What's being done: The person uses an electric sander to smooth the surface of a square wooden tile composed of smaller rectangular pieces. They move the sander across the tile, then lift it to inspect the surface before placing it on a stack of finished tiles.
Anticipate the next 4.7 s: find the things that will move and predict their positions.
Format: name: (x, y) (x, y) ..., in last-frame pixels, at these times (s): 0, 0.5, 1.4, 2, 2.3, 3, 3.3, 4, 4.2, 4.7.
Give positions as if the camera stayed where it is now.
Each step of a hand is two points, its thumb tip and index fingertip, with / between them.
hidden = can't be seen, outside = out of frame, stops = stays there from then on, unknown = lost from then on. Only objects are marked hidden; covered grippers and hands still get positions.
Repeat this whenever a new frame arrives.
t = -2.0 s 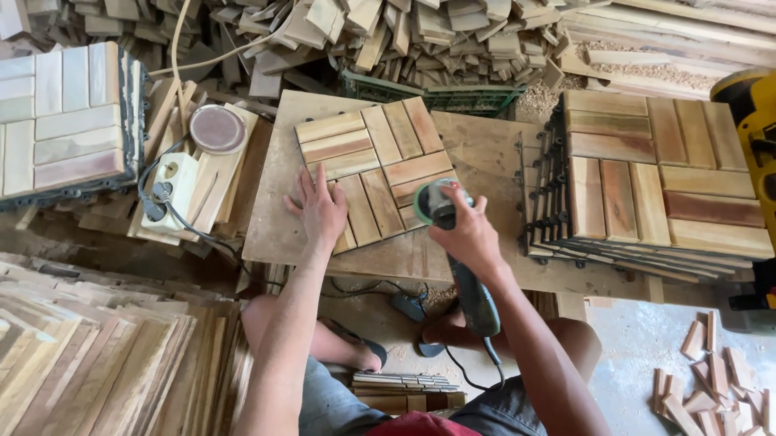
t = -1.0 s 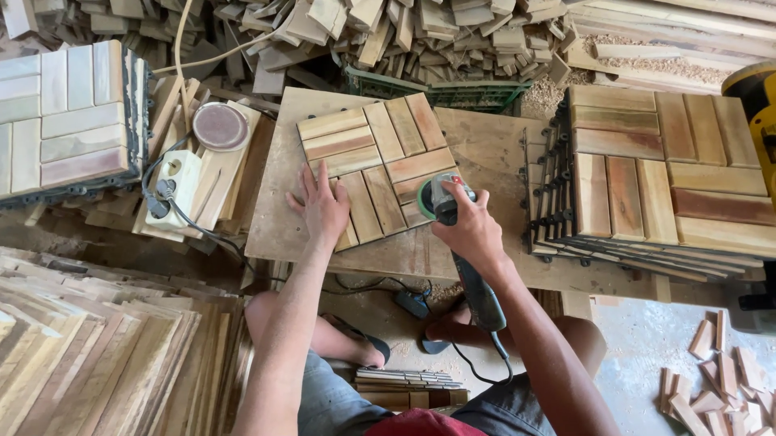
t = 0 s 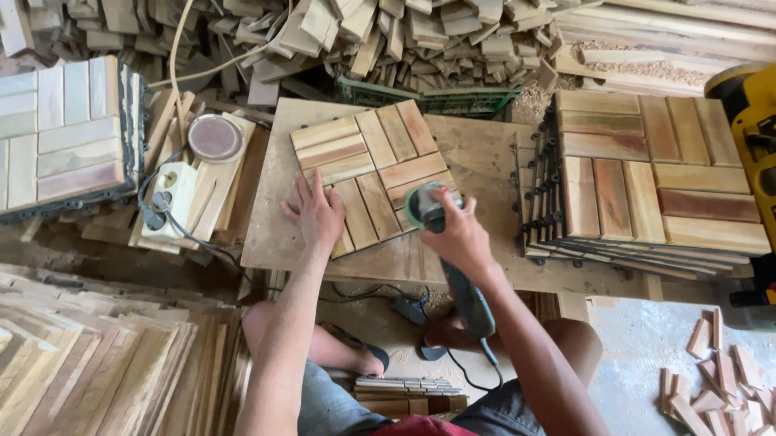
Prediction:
right hand: (423, 238)/(432, 198) (451, 228)/(462, 189) (453, 225)/(466, 186) (420, 237)/(430, 196) (456, 219)/(473, 180) (426, 233)/(434, 194) (460, 213)/(476, 176) (414, 228)/(421, 186) (405, 232)/(410, 189) (437, 220)/(448, 180)

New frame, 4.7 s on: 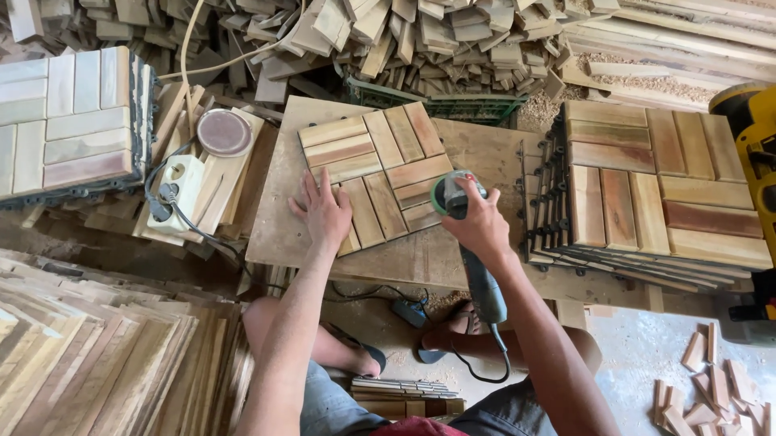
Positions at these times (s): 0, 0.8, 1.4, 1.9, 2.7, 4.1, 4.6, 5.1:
right hand: (445, 221)/(457, 183) (421, 234)/(430, 194) (463, 220)/(481, 182) (432, 231)/(443, 191) (422, 236)/(430, 195) (454, 223)/(470, 184) stops

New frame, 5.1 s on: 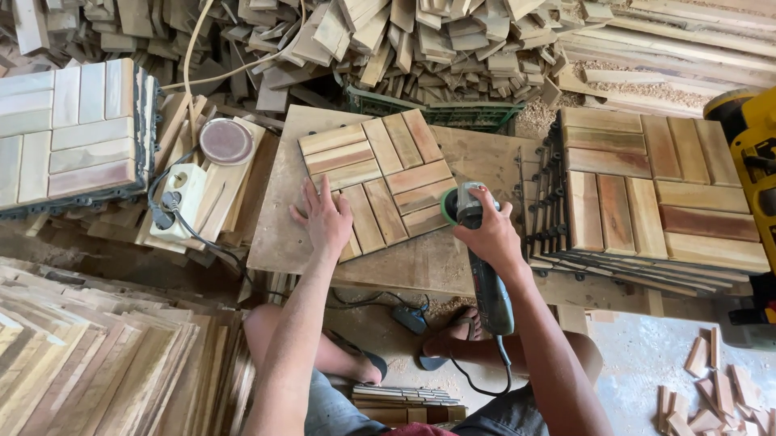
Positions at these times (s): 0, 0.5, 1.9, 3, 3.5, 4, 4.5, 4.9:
right hand: (456, 231)/(470, 192) (462, 235)/(478, 196) (464, 240)/(477, 200) (454, 249)/(464, 209) (439, 234)/(449, 195) (459, 225)/(471, 189) (422, 234)/(429, 195) (458, 217)/(469, 181)

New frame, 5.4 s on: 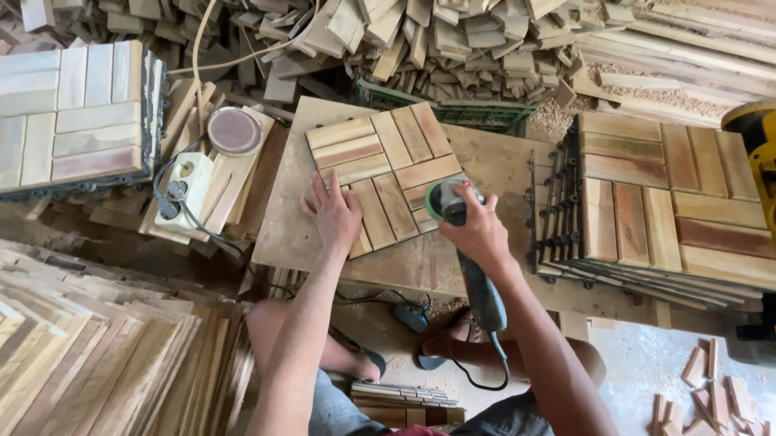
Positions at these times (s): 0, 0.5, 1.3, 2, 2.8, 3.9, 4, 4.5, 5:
right hand: (440, 227)/(454, 190) (463, 219)/(479, 183) (432, 230)/(443, 190) (471, 215)/(486, 178) (421, 220)/(436, 180) (440, 216)/(454, 179) (455, 209)/(468, 173) (423, 214)/(433, 176) (459, 196)/(472, 160)

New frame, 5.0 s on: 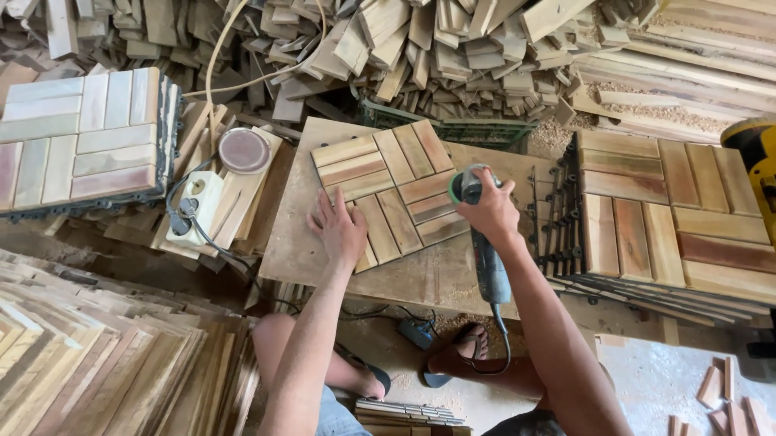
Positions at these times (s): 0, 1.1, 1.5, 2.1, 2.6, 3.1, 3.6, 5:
right hand: (461, 208)/(474, 173) (445, 205)/(456, 171) (417, 216)/(426, 180) (429, 212)/(440, 176) (443, 206)/(454, 172) (409, 217)/(416, 179) (442, 195)/(456, 160) (413, 211)/(423, 174)

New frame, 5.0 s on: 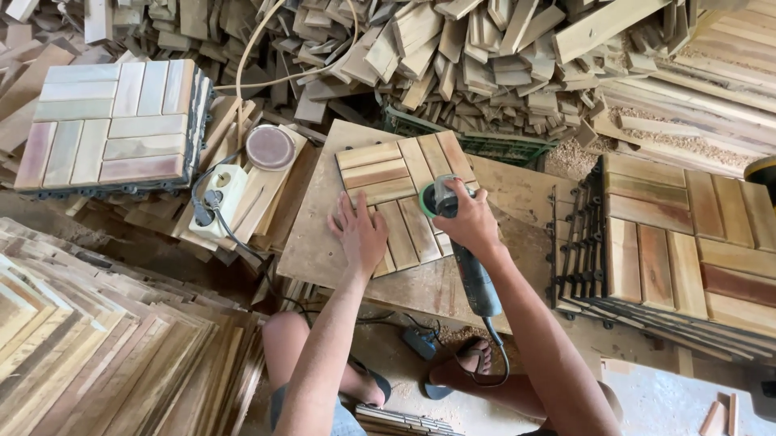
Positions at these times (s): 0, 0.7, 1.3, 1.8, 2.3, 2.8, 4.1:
right hand: (434, 220)/(446, 184) (449, 218)/(462, 182) (455, 216)/(468, 179) (434, 222)/(447, 185) (459, 213)/(473, 179) (445, 220)/(457, 184) (450, 225)/(461, 189)

